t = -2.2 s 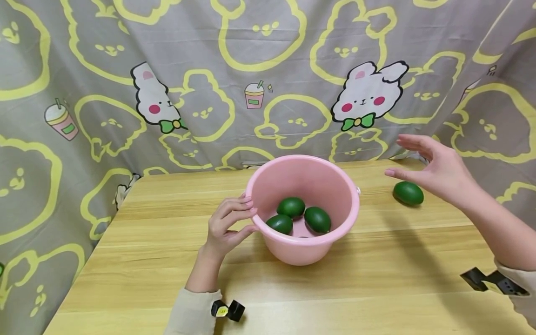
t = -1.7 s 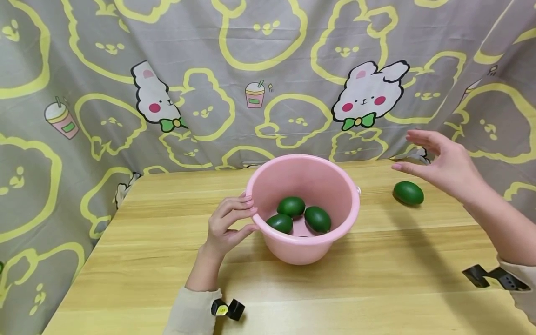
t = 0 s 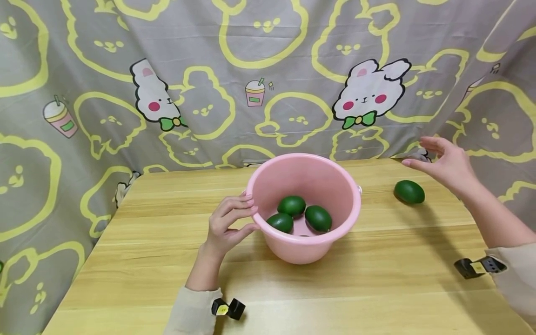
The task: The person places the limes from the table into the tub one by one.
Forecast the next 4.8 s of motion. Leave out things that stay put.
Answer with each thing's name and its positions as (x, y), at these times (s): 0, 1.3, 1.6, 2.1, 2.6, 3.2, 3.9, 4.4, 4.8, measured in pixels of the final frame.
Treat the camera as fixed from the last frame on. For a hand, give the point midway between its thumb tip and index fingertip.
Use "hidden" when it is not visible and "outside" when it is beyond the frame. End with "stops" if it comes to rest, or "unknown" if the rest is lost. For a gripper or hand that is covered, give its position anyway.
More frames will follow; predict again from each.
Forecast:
green lime: (410, 192) (410, 192) (410, 192) (410, 192) (409, 191) (409, 189) (406, 189) (400, 192) (393, 192)
right hand: (417, 148) (412, 163) (414, 164) (413, 172) (410, 180) (412, 185) (406, 189) (398, 193) (391, 193)

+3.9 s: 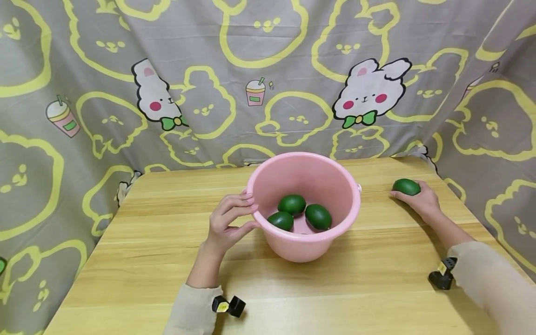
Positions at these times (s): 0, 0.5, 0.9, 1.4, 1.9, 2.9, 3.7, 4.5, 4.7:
green lime: (406, 188) (400, 191) (393, 191) (392, 190) (389, 189) (391, 186) (401, 177) (396, 168) (392, 167)
right hand: (406, 188) (398, 192) (391, 192) (388, 191) (385, 190) (386, 187) (394, 178) (387, 169) (383, 168)

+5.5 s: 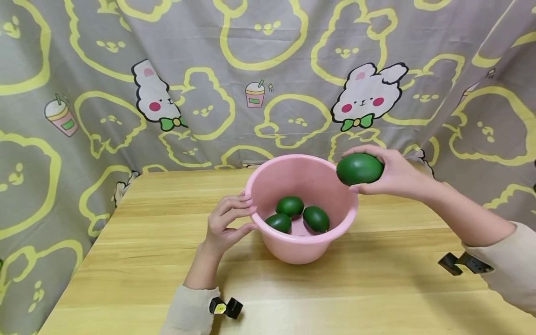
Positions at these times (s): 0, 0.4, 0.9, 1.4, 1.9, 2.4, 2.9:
green lime: (360, 169) (339, 173) (323, 172) (302, 224) stops
right hand: (350, 172) (328, 177) (313, 175) (320, 170) (330, 172) (346, 175) unknown

